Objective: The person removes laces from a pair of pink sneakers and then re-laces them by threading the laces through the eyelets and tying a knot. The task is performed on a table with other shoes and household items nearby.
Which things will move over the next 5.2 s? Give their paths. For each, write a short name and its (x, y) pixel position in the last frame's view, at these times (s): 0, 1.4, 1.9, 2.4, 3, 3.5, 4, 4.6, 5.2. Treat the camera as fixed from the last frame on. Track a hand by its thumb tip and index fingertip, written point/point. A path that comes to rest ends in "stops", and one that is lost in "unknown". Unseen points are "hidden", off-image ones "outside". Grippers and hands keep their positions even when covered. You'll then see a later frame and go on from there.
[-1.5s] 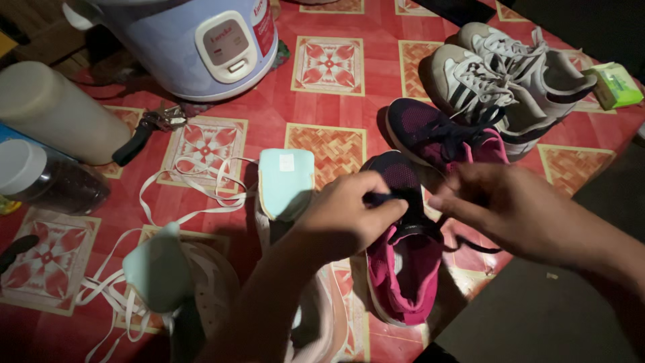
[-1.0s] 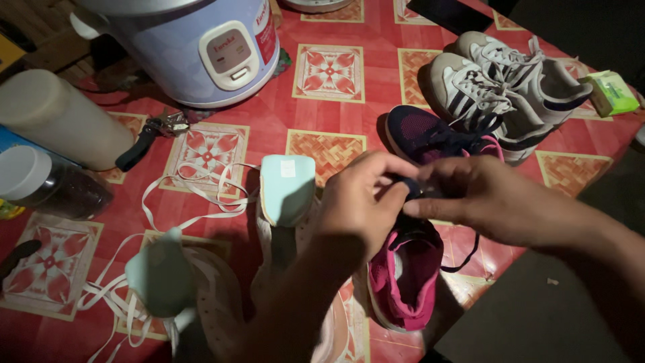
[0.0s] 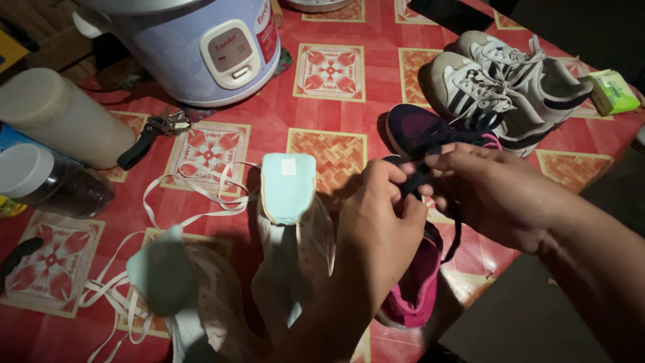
navy and magenta sneaker: (418, 257) (419, 258) (405, 243) stops
left hand: (412, 196)/(398, 182) (428, 208)/(443, 185) (427, 169)/(434, 163) (381, 136)/(380, 146) (417, 211)/(411, 207) (405, 197)/(405, 187) (407, 202)/(396, 181) (396, 201)/(401, 193) (374, 202)/(380, 199)
right hand: (437, 157)/(426, 160) (445, 167)/(430, 141) (436, 159)/(420, 156) (430, 172)/(425, 159) (434, 177)/(427, 166) (436, 174)/(426, 164) (430, 183)/(420, 176) (429, 187)/(420, 179) (430, 209)/(416, 210)

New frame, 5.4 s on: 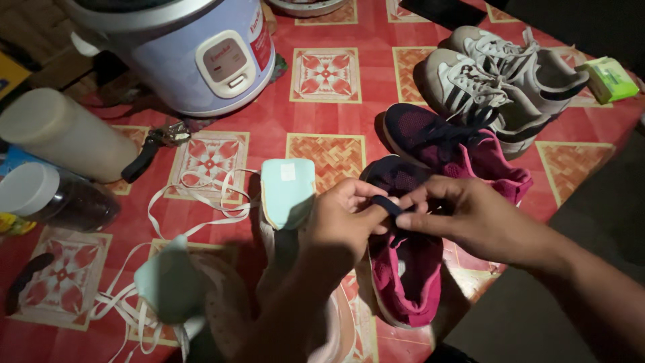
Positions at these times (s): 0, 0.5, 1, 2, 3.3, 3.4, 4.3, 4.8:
left hand: (386, 204)/(382, 197) (398, 198)/(393, 201) (408, 218)/(394, 195) (299, 200)/(260, 161) (383, 221)/(373, 223) (380, 221)/(368, 224) (397, 207)/(406, 196) (413, 205)/(407, 202)
right hand: (409, 222)/(423, 221) (410, 214)/(409, 214) (423, 192)/(417, 205) (456, 228)/(451, 218) (440, 212)/(443, 212) (446, 223)/(454, 218) (432, 212)/(414, 207) (422, 202)/(413, 206)

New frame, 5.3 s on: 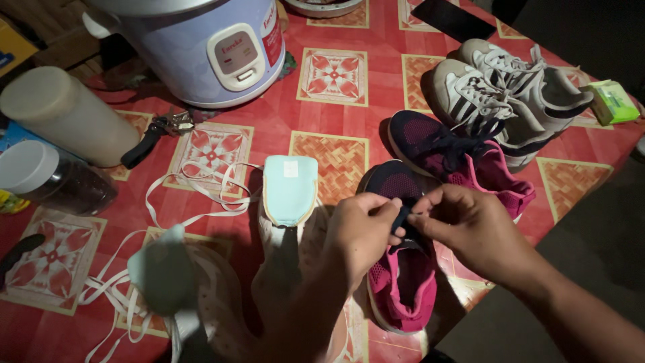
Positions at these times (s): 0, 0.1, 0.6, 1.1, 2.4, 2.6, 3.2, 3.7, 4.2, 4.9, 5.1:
navy and magenta sneaker: (402, 249) (401, 248) (405, 248) (409, 247) (401, 242) (401, 243) (409, 243) (413, 244) (411, 244) (410, 237) (419, 223)
left hand: (398, 204)/(401, 213) (408, 215)/(404, 220) (411, 218)/(395, 200) (412, 220)/(403, 215) (388, 215)/(377, 213) (383, 214)/(377, 212) (380, 222)/(375, 232) (367, 236)/(362, 240) (365, 239)/(362, 237) (412, 259)/(372, 223) (406, 244)/(378, 221)
right hand: (417, 221)/(417, 215) (421, 216)/(418, 212) (425, 211)/(419, 211) (429, 209)/(420, 209) (430, 224)/(431, 223) (431, 222)/(436, 224) (456, 207)/(445, 214) (471, 205)/(460, 216) (468, 207)/(459, 214) (428, 256)/(428, 211) (446, 229)/(438, 196)

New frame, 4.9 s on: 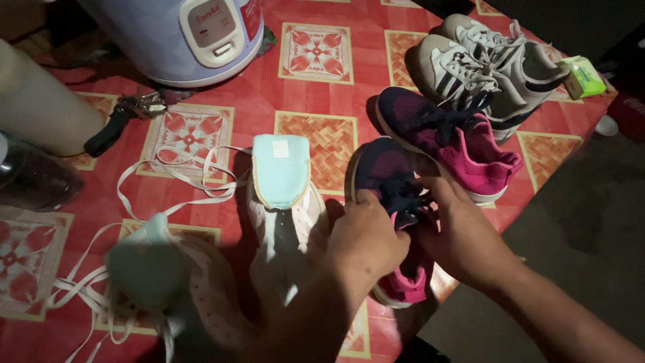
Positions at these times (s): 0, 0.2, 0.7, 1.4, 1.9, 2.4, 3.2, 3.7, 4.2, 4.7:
navy and magenta sneaker: (395, 214) (403, 200) (398, 178) (397, 177) (396, 174) (394, 192) stops
pale pink sneaker with mint tongue: (288, 246) (288, 246) (288, 246) (288, 246) (288, 246) (284, 289) (228, 336) (208, 349) (240, 343) (258, 330)
left hand: (403, 233)/(360, 201) (395, 218)/(365, 199) (398, 197)/(375, 184) (412, 197)/(377, 186) (397, 203)/(369, 184) (335, 233)/(332, 220) (281, 297)/(285, 269) (266, 290)/(269, 268) (245, 288)/(230, 252) (250, 271)/(246, 254)
right hand: (417, 229)/(416, 184) (434, 201)/(426, 167) (445, 173)/(437, 149) (422, 175)/(435, 154) (413, 189)/(415, 172) (348, 252)/(334, 219) (293, 303)/(288, 252) (279, 325)/(275, 259) (276, 301)/(268, 248) (282, 303)/(256, 252)

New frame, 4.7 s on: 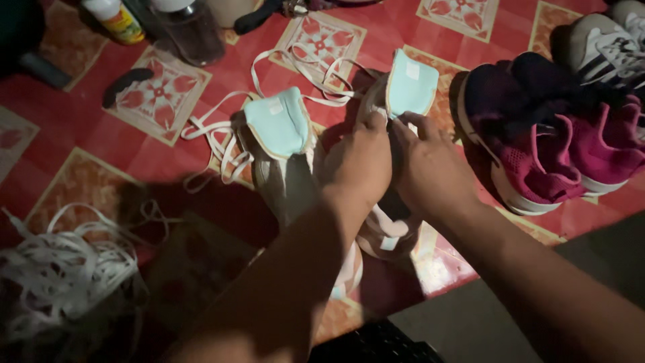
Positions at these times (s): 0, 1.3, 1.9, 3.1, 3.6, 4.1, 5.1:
pale pink sneaker with mint tongue: (393, 163) (396, 174) (396, 184) (395, 189) (402, 191) (393, 190) (388, 191)
left hand: (377, 136)/(374, 125) (381, 166)/(382, 126) (377, 176)/(378, 136) (385, 149)/(389, 114) (378, 151)/(397, 139) (389, 154)/(407, 149) (372, 150)/(374, 136)
right hand: (398, 167)/(395, 118) (410, 181)/(411, 143) (423, 184)/(421, 151) (423, 166)/(438, 137) (426, 180)/(421, 152) (413, 175)/(414, 159) (384, 166)/(399, 141)

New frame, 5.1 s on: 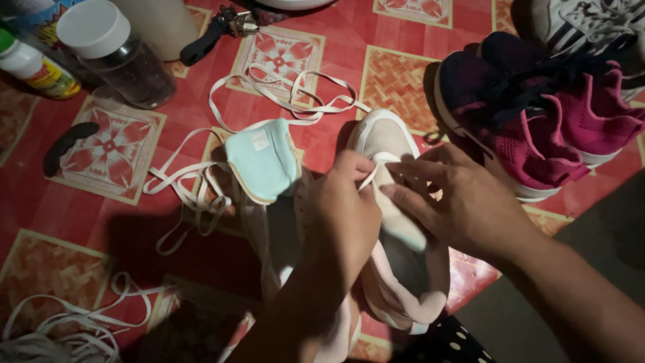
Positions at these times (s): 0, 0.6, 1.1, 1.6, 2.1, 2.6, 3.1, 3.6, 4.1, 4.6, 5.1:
pale pink sneaker with mint tongue: (397, 222) (394, 219) (390, 215) (398, 226) (410, 222) (402, 227) (410, 226) stops
pale pink flat shoelace: (284, 95) (284, 95) (284, 95) (284, 95) (303, 92) (317, 110) (327, 135) (373, 129) (402, 143) (340, 166) (402, 157)
left hand: (370, 181)/(369, 165) (373, 183)/(370, 172) (379, 177)/(371, 185) (357, 175)/(361, 170) (345, 112)/(347, 108) (405, 134)/(395, 139) (277, 139)/(273, 139) (375, 140)/(374, 145) (409, 145)/(398, 154) (328, 178)/(324, 187) (401, 141)/(408, 139)
right hand: (387, 196)/(395, 163) (393, 229)/(387, 194) (400, 243)/(391, 196) (375, 186)/(388, 169) (384, 186)/(385, 165) (427, 156)/(397, 190) (493, 90)/(467, 91) (476, 102)/(450, 100) (436, 124)/(407, 118) (449, 130)/(435, 131) (421, 139)/(406, 143)

